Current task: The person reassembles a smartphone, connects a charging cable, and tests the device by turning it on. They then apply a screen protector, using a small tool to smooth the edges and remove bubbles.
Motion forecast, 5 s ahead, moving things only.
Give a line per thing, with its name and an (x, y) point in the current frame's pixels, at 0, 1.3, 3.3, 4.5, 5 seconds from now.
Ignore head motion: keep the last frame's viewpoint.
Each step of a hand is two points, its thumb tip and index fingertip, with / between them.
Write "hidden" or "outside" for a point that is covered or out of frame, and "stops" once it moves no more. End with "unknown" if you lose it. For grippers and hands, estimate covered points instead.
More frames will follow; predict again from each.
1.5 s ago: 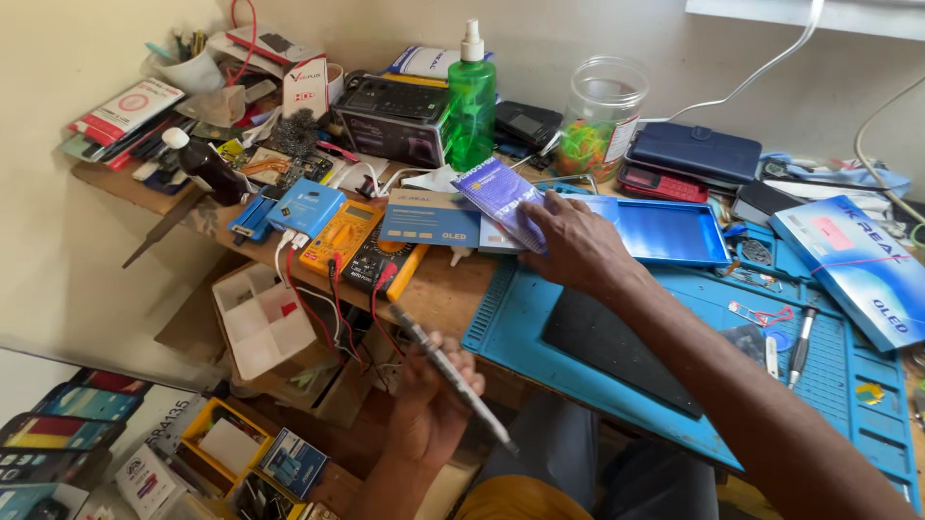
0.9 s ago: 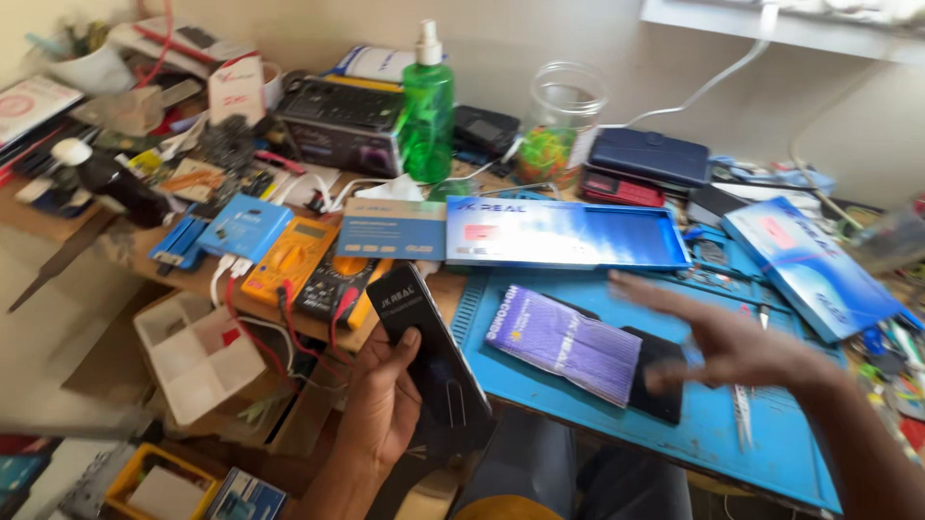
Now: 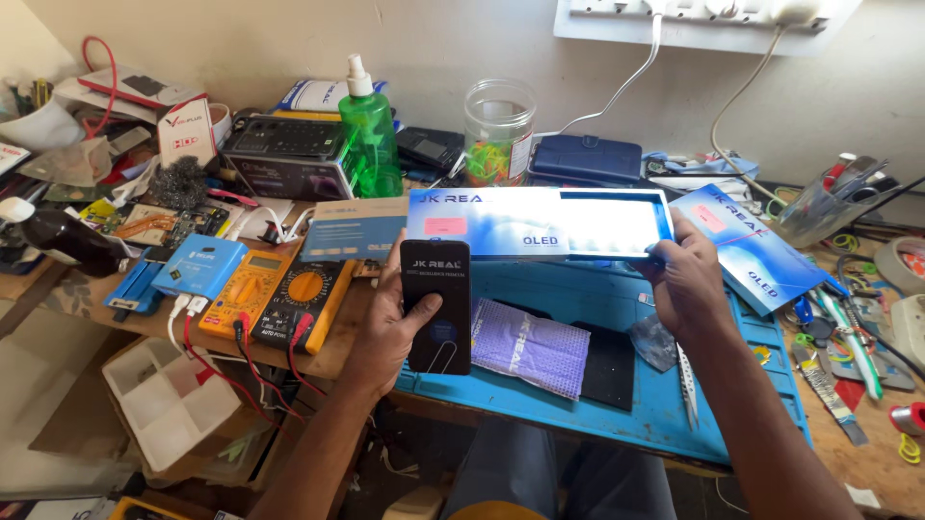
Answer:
black smartphone with JK REAL screen film: (437, 306) (412, 327) (468, 304) (546, 282) (510, 294)
blue JK REAL OLED box: (535, 224) (706, 203) hidden hidden hidden
blue JK REAL OLED box: (744, 246) (683, 225) hidden hidden hidden
white multi-plug charging cable: (253, 376) (253, 376) (253, 376) (259, 374) (261, 359)
left hand: (444, 296)/(410, 231) (404, 320)/(422, 290) (461, 288)/(460, 266) (229, 367)/(221, 353) (253, 355)/(229, 333)
right hand: (649, 242)/(653, 201) (700, 264)/(746, 192) unknown

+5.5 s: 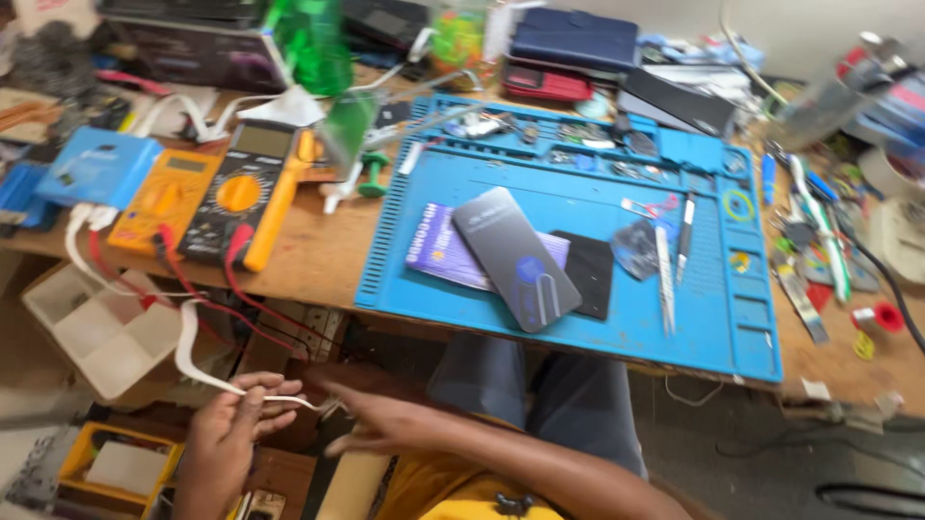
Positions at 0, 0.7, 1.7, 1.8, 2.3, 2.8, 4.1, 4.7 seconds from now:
white multi-plug charging cable: (238, 390) (317, 433) (226, 396) (209, 410) (312, 428) (308, 420) (473, 439) (509, 448)
right hand: (345, 447)/(328, 388) (552, 502)/(541, 485) (396, 441)/(396, 438) (438, 442)/(435, 437) (609, 430)/(594, 414) (423, 413)/(417, 378) (549, 414)/(545, 403) (580, 405)/(576, 399)

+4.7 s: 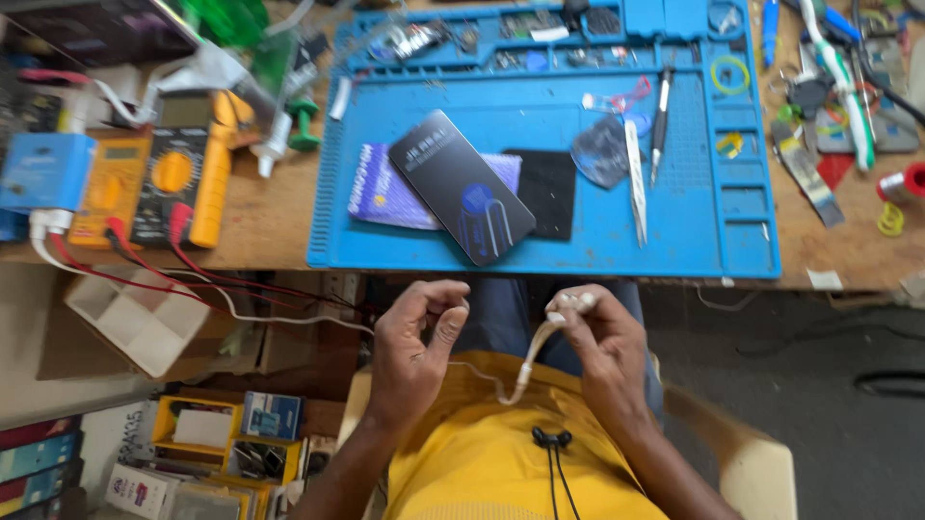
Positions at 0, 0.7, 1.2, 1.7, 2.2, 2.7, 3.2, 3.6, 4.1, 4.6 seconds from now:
black smartphone with JK REAL screen film: (461, 188) (426, 178) (446, 158) (470, 136) (499, 109) (486, 113) (469, 112) (463, 112) stops
white multi-plug charging cable: (462, 365) hidden hidden hidden (501, 315) (471, 319) (459, 335) (475, 318) (452, 337) (461, 336)
left hand: (465, 308)/(465, 290) (435, 179)/(425, 137) unknown
right hand: (563, 317)/(561, 312) (498, 228)/(492, 224) unknown

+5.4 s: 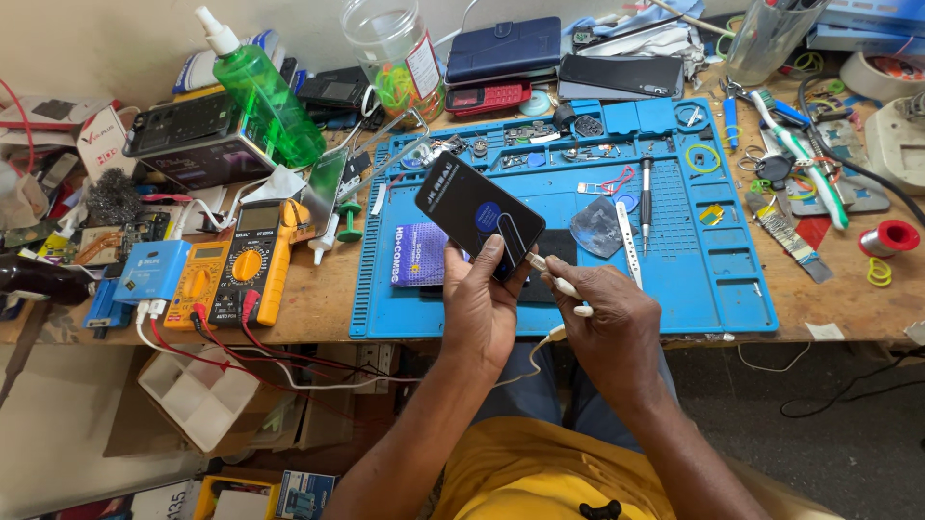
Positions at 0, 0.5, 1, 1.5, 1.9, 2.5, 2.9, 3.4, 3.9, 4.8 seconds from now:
black smartphone with JK REAL screen film: (480, 215) (478, 208) (541, 235) (541, 247) (539, 252) (645, 211) (587, 230) (540, 232) (531, 236) (530, 231)
purple bubble-wrap pouch: (426, 256) (426, 256) (426, 256) (426, 256) (426, 256) (475, 256) (443, 256) stops
white multi-plug charging cable: (506, 381) (511, 378) (487, 388) (475, 385) (470, 376) (468, 401) (475, 388) (472, 376) stops
white tweezers: (629, 244) (629, 244) (629, 244) (629, 244) (629, 244) (629, 244) (629, 244) (629, 244) (629, 244) (658, 197)
left hand: (496, 238)/(478, 216) (509, 247)/(470, 210) (534, 273)/(528, 236) (520, 266)/(527, 251) (519, 275)/(524, 263) (479, 302)/(483, 221) (513, 267)/(513, 210) (520, 253)/(528, 228) (514, 257)/(521, 230) (514, 253)/(520, 227)
right hand: (550, 287)/(551, 255) (550, 292)/(554, 263) (576, 278)/(573, 255) (557, 280)/(553, 259) (558, 287)/(554, 268) (652, 259)/(650, 242) (602, 264)/(599, 243) (563, 261)/(555, 243) (557, 261)/(550, 245) (627, 202)/(623, 181)

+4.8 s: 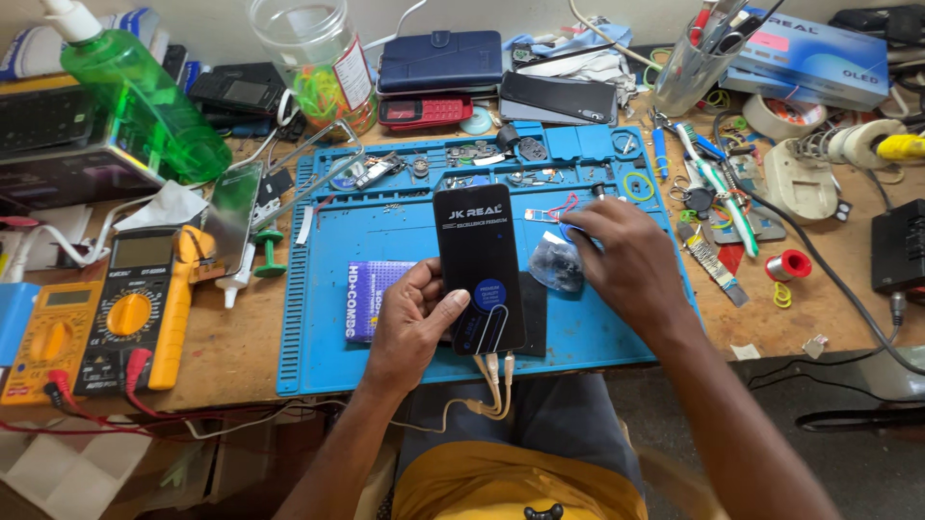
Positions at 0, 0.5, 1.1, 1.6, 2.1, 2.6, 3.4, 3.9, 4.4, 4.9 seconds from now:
black smartphone with JK REAL screen film: (480, 269) (485, 265) (487, 267) (493, 264) (506, 260) (573, 243) (525, 270) (519, 260) (513, 248) (495, 262)
purple bubble-wrap pouch: (387, 299) (387, 299) (387, 299) (387, 299) (387, 299) (431, 302) (395, 291) stops
white multi-plug charging cable: (426, 429) (422, 431) (424, 434) (425, 432) (425, 435) (438, 451) (469, 418) (453, 421) (437, 424) (421, 426)
white tweezers: (608, 232) (622, 211) (624, 211) (612, 241) stops
black and silver precision screwdriver: (600, 194) (594, 198) (589, 200) (585, 237) stops
small clear plastic bag: (556, 263) (544, 270) (540, 271) (533, 260) stops
left hand: (465, 294)/(468, 262) (468, 290)/(467, 254) (470, 291)/(471, 263) (473, 289)/(469, 268) (457, 271)/(464, 255) (438, 355)/(448, 261) (501, 308)/(501, 287) unknown
right hand: (573, 237)/(569, 216) (542, 247)/(538, 217) (540, 249)/(536, 218) (509, 300)/(503, 280) (517, 298)/(509, 273) (583, 289)/(576, 263) (539, 318)/(532, 300) unknown

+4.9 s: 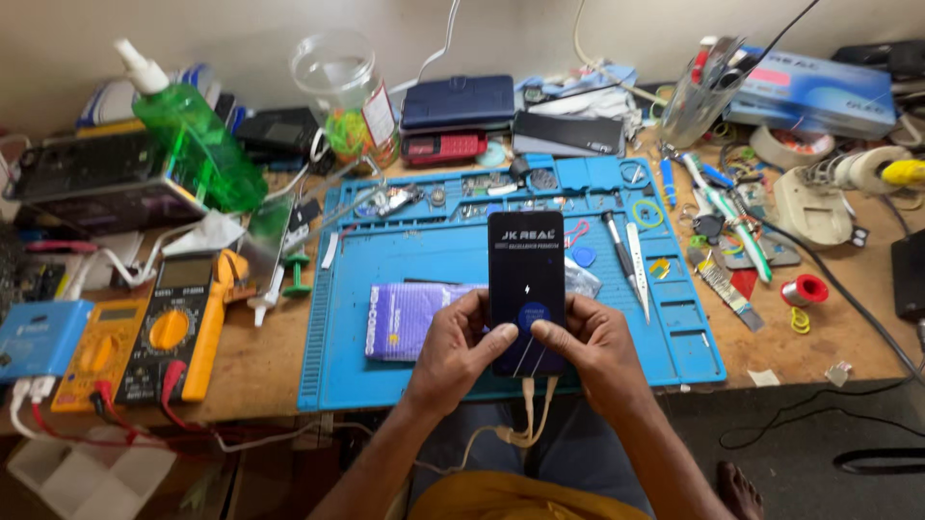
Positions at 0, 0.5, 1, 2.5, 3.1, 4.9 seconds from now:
black smartphone with JK REAL screen film: (526, 293) (520, 290) (477, 290) (526, 296) (570, 284) (540, 306)
purple bubble-wrap pouch: (419, 321) (419, 321) (419, 321) (419, 321) (460, 323) hidden
white multi-plug charging cable: (448, 469) (462, 472) outside (436, 475) (445, 479) hidden
left hand: (514, 331)/(519, 303) (518, 341)/(501, 278) (432, 294)/(509, 271) (501, 321)/(510, 298) (462, 369)/(471, 285) outside
right hand: (536, 331)/(531, 314) (535, 336)/(528, 310) (583, 313)/(558, 280) (543, 318)/(536, 296) (582, 315)/(578, 289) outside

